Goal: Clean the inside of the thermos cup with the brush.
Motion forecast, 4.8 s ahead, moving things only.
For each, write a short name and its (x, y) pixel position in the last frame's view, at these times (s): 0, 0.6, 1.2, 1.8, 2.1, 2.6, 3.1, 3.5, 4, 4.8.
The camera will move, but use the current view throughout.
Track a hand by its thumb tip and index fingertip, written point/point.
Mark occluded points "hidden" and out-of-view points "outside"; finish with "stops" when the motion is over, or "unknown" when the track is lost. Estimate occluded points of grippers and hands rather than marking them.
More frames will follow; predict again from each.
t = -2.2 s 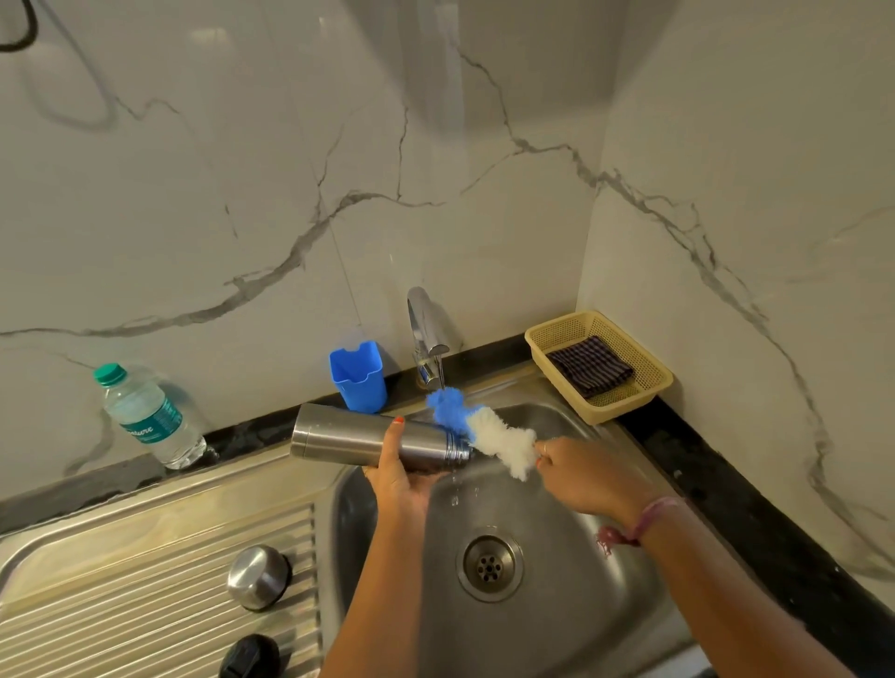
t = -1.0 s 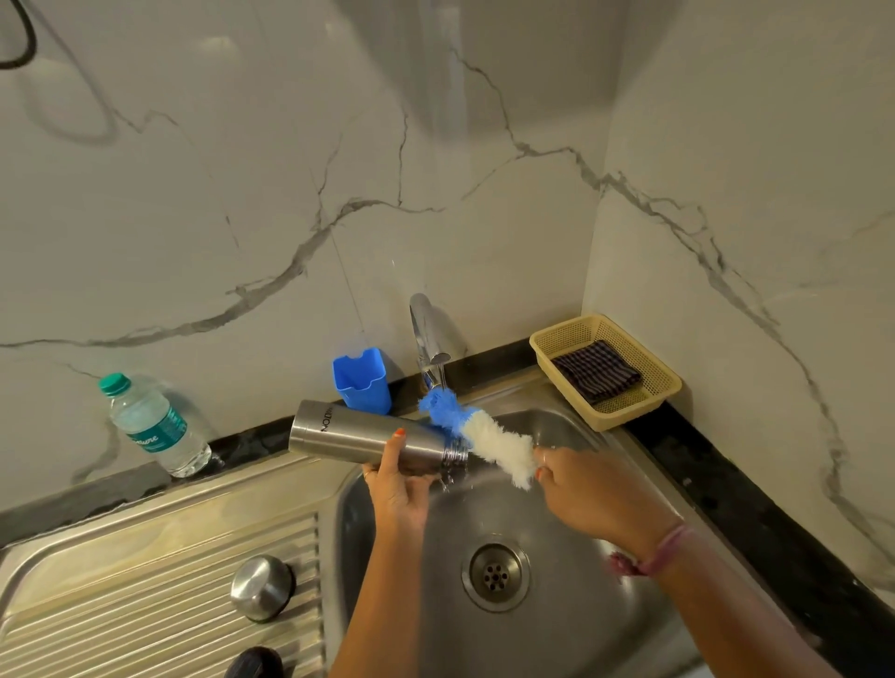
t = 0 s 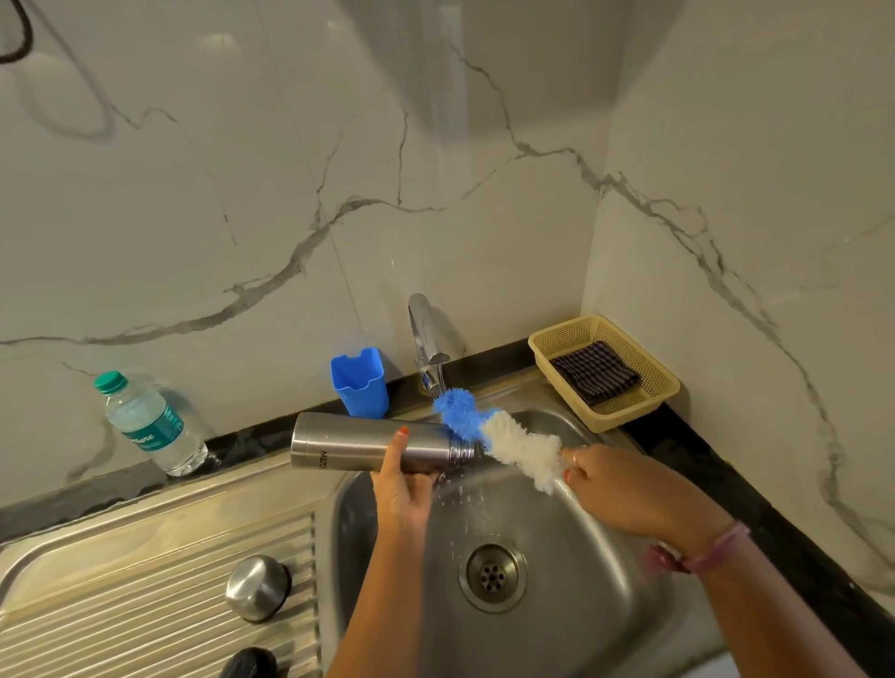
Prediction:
stainless steel thermos: (378, 443) (383, 440) (373, 439) (378, 437) (388, 430) (431, 422) (465, 447) (455, 456) (444, 445) (465, 422)
blue and white bottle brush: (515, 443) (500, 445) (521, 444) (517, 443) (568, 470) (591, 467) (594, 468) (591, 470) (585, 465) (591, 461)
left hand: (411, 435)/(390, 439) (416, 440)/(394, 436) (400, 438)/(386, 437) (409, 440)/(388, 428) (416, 432)/(397, 419) (458, 421)/(439, 417) (499, 461)/(468, 445) (489, 481)/(454, 452) (477, 471)/(437, 439) (483, 458)/(426, 379)
right hand: (565, 466)/(553, 462) (548, 467)/(539, 465) (575, 462)/(562, 471) (562, 465)/(554, 477) (616, 492)/(605, 496) (626, 490)/(613, 481) (635, 497)/(631, 475) (633, 500)/(626, 477) (626, 491)/(619, 475) (628, 485)/(622, 472)

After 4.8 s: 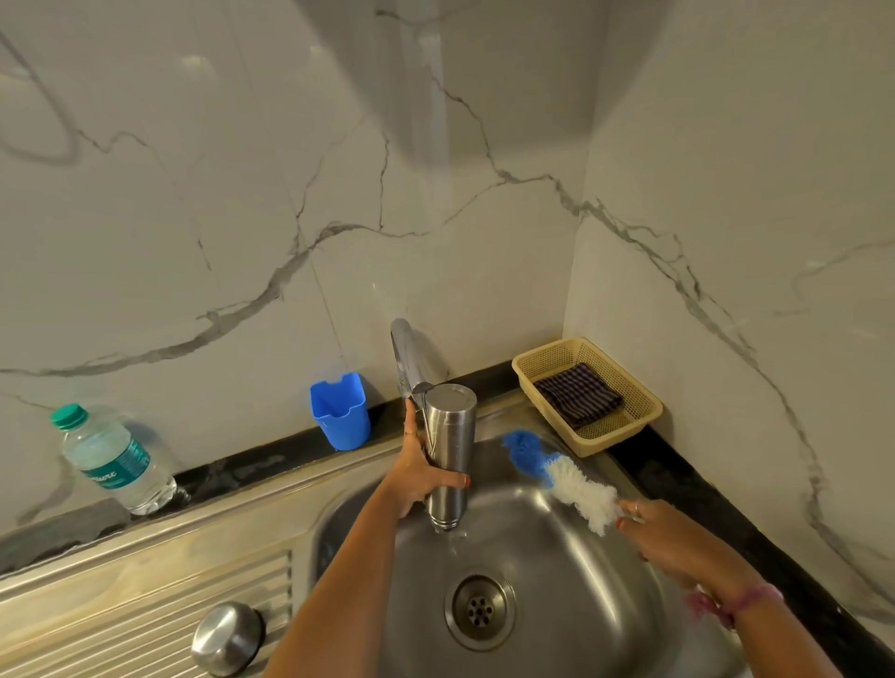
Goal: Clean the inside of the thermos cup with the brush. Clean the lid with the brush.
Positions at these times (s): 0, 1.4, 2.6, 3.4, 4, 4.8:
stainless steel thermos: (449, 450) (422, 500) (378, 557) outside outside outside
blue and white bottle brush: (578, 489) (542, 514) (491, 559) (404, 572) (348, 596) (352, 600)
left hand: (468, 488)/(409, 405) (459, 535)/(411, 481) (424, 579)/(360, 539) (114, 600)/(56, 548) outside outside
right hand: (616, 514)/(609, 500) (586, 543)/(576, 511) (538, 583)/(519, 558) (421, 631)/(424, 620) (358, 654)/(360, 649) (358, 666)/(363, 653)

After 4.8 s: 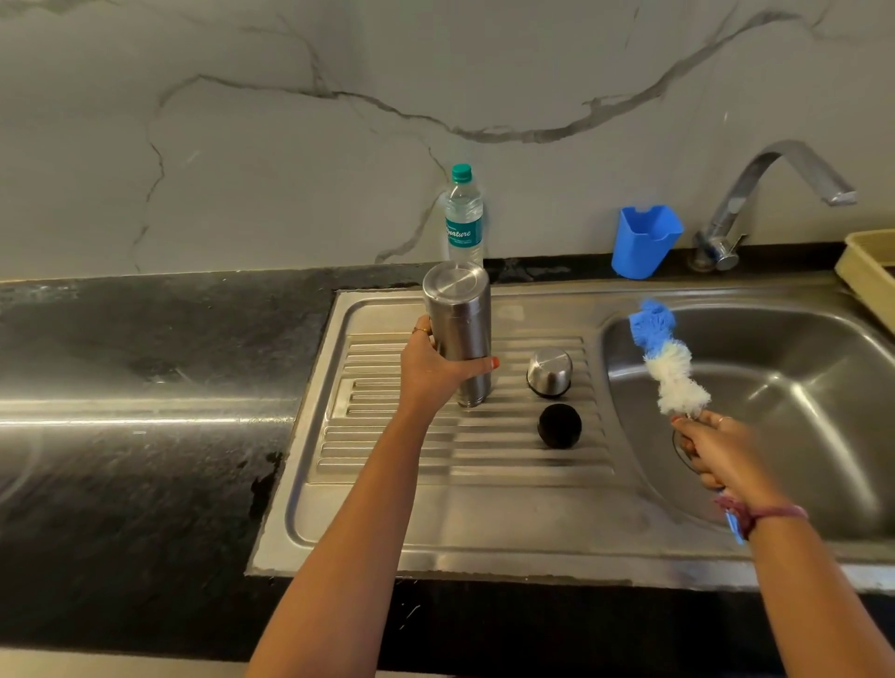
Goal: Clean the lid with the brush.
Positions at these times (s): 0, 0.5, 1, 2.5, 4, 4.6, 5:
blue and white bottle brush: (674, 373) (673, 378) (674, 378) (749, 374) (879, 385) outside (891, 349)
black thermos stopper lid: (559, 425) (559, 425) (559, 425) (560, 422) (711, 377) (730, 305) (718, 307)
left hand: (498, 362)/(450, 318) (498, 360)/(447, 317) (501, 357)/(434, 308) (597, 397)/(573, 368) (774, 389)/(743, 334) (778, 304)/(759, 235) (762, 303)/(743, 231)
right hand: (673, 418)/(671, 415) (674, 423)/(670, 423) (675, 421)/(672, 418) (766, 414)/(755, 412) outside outside outside

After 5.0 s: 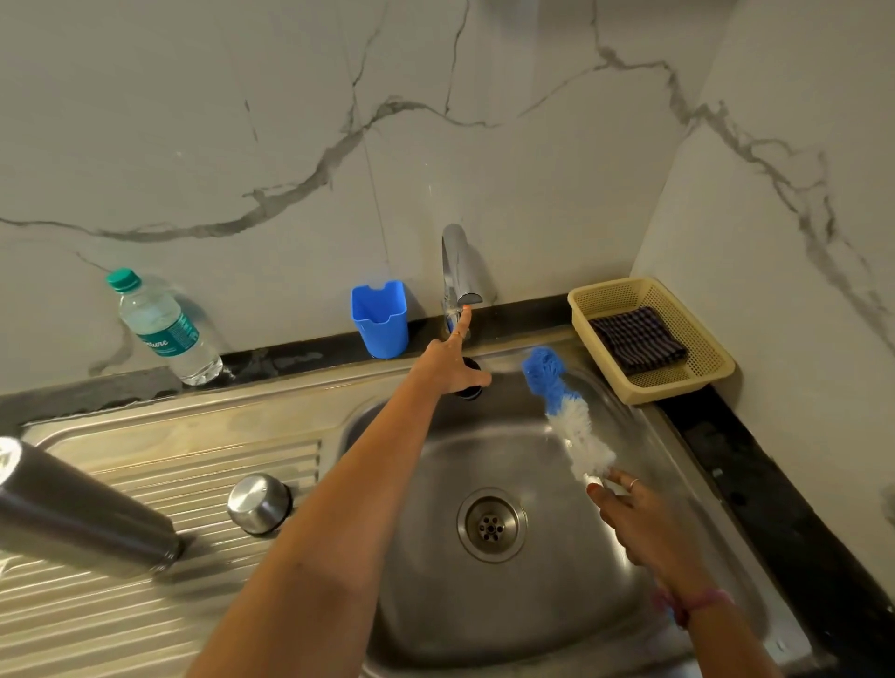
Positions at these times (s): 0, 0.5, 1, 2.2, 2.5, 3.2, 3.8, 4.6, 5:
blue and white bottle brush: (576, 428) (574, 432) (568, 436) (541, 437) (538, 439) (503, 433) (515, 419) (507, 407) (522, 405)
black thermos stopper lid: (468, 379) (475, 385) (468, 384) (463, 414) (461, 415) (456, 408) (456, 396) (457, 394) (460, 387)
left hand: (488, 379)/(464, 305) (490, 386)/(460, 304) (485, 391)/(453, 318) (469, 395)/(468, 411) (464, 391)/(460, 408) (456, 389)/(450, 404) (462, 388)/(451, 385) (462, 381)/(459, 378) (458, 392)/(452, 375)
right hand: (592, 480)/(595, 466) (591, 484)/(592, 465) (585, 493)/(585, 473) (595, 480)/(568, 433) (570, 469)/(555, 423) (534, 470)/(512, 434) (549, 446)/(534, 428) (543, 431)/(526, 408) (558, 432)/(540, 395)

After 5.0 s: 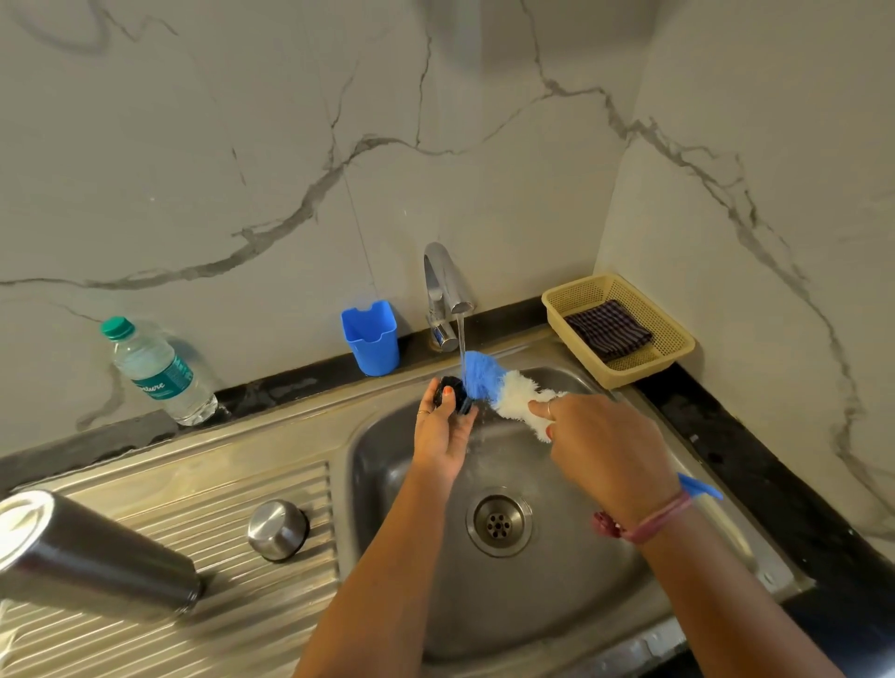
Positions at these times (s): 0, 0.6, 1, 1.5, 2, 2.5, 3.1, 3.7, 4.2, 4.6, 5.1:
blue and white bottle brush: (520, 397) (523, 388) (524, 386) (516, 404) (504, 406) (503, 413) (514, 416) (506, 415) (510, 418) (517, 414) (515, 403)
black thermos stopper lid: (453, 394) (468, 392) (469, 389) (464, 395) (459, 402) (455, 402) (459, 405) (457, 406) (455, 405) (461, 407) (471, 405)
left hand: (455, 397)/(446, 383) (460, 382)/(466, 381) (464, 379)/(465, 377) (452, 384)/(463, 395) (454, 387)/(463, 399) (449, 385)/(462, 395) (450, 390)/(464, 403) (448, 390)/(462, 405) (446, 386)/(460, 398) (455, 388)/(465, 396) (465, 387)/(475, 392)
right hand: (556, 416)/(535, 387) (554, 410)/(527, 385) (558, 410)/(537, 383) (546, 438)/(534, 392) (540, 448)/(525, 399) (539, 457)/(524, 404) (547, 454)/(535, 410) (537, 449)/(526, 411) (545, 452)/(532, 412) (554, 441)/(540, 406) (549, 431)/(535, 395)

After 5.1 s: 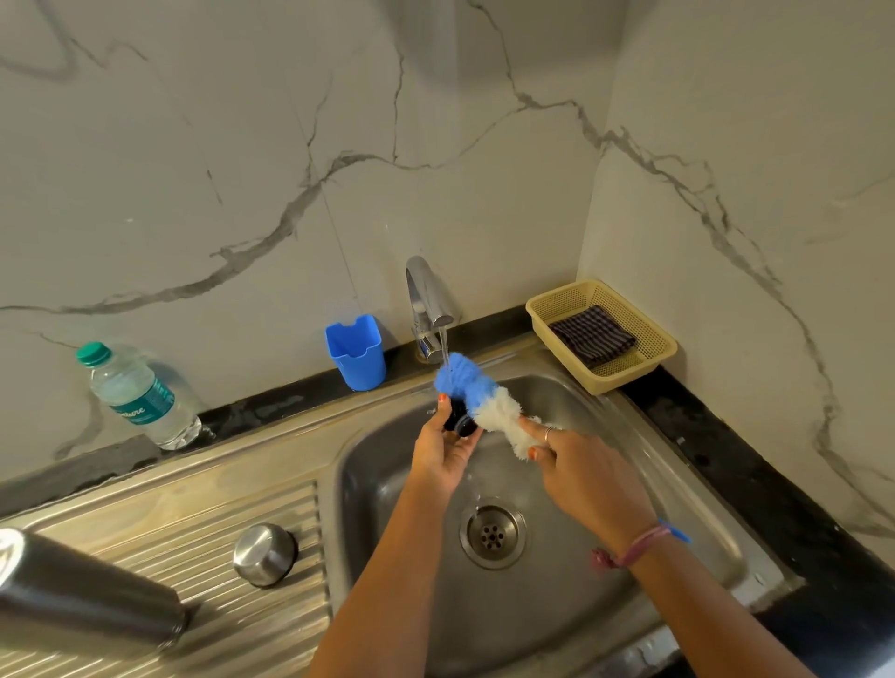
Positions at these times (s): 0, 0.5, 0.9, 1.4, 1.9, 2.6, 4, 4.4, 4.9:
blue and white bottle brush: (501, 414) (512, 417) (497, 420) (509, 418) (501, 423) (503, 419) (491, 419) (499, 414) (497, 442)
left hand: (452, 399)/(462, 404) (444, 402)/(458, 403) (440, 395)/(458, 394) (431, 390)/(456, 395) (440, 399)/(458, 397) (444, 389)/(457, 391) (432, 397)/(452, 395) stops
right hand: (535, 441)/(521, 406) (539, 444)/(528, 407) (530, 458)/(516, 419) (540, 457)/(527, 415) (537, 466)/(521, 427) (539, 462)/(525, 423) (529, 454)/(511, 412) (523, 440)/(521, 404) (525, 476)/(528, 481)

